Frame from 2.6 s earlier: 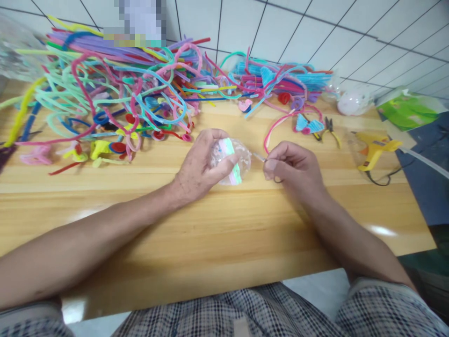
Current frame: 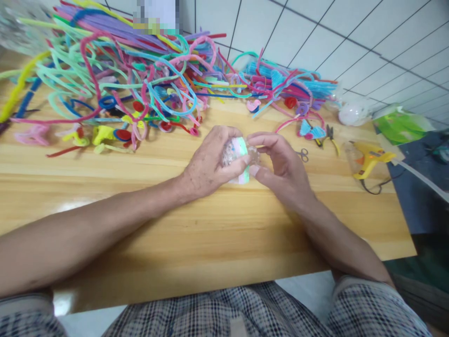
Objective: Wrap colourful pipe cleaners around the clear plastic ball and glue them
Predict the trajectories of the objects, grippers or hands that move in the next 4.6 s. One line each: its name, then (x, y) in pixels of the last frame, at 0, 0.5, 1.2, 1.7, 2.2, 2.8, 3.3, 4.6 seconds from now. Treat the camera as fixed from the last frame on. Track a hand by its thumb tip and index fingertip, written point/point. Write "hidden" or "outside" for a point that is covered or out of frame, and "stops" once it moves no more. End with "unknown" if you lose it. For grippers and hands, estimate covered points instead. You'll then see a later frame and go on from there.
right hand: (243, 168)/(245, 148) (243, 168)/(246, 148) (250, 164)/(250, 145) (298, 126)/(286, 142) (299, 112)/(302, 146) (308, 117)/(298, 139) (316, 124)/(299, 132) (248, 164)/(249, 143)

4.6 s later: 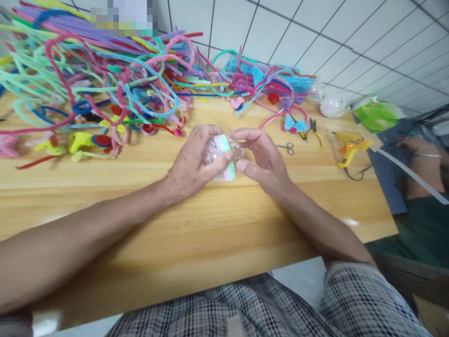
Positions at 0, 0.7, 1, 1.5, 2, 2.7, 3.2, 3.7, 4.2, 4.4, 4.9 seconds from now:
right hand: (232, 161)/(232, 140) (230, 164)/(231, 142) (231, 164)/(231, 142) (229, 173)/(230, 143) (231, 173)/(231, 141) (230, 169)/(231, 143) (232, 172)/(231, 144) (225, 174)/(231, 143) (227, 173)/(233, 139) stops

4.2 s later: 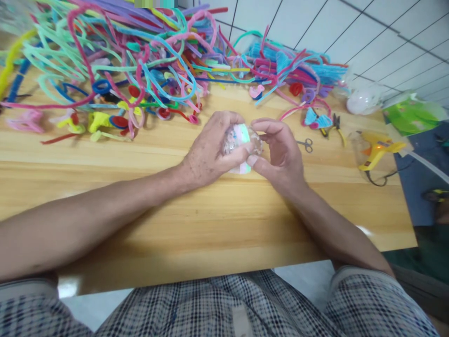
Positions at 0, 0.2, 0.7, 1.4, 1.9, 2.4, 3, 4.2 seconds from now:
right hand: (243, 164)/(252, 129) (242, 164)/(253, 126) (244, 161)/(252, 127) (243, 159)/(251, 128) (240, 170)/(259, 125) (240, 178)/(251, 136) (247, 165)/(256, 134) (253, 166)/(258, 129)

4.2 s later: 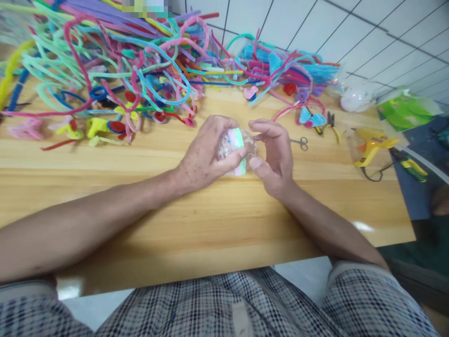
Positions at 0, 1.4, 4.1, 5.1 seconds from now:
clear plastic ball wrapped with pastel pipe cleaners: (236, 151) (240, 155) (234, 143) (238, 141)
yellow hot glue gun: (373, 145) (373, 145) (400, 137) (299, 155)
left hand: (245, 153)/(239, 131) (246, 176)/(248, 133) (241, 160)/(243, 122) (242, 164)/(240, 121)
right hand: (247, 166)/(251, 129) (243, 156)/(245, 133) (371, 143)/(383, 141) (277, 173)/(272, 169)

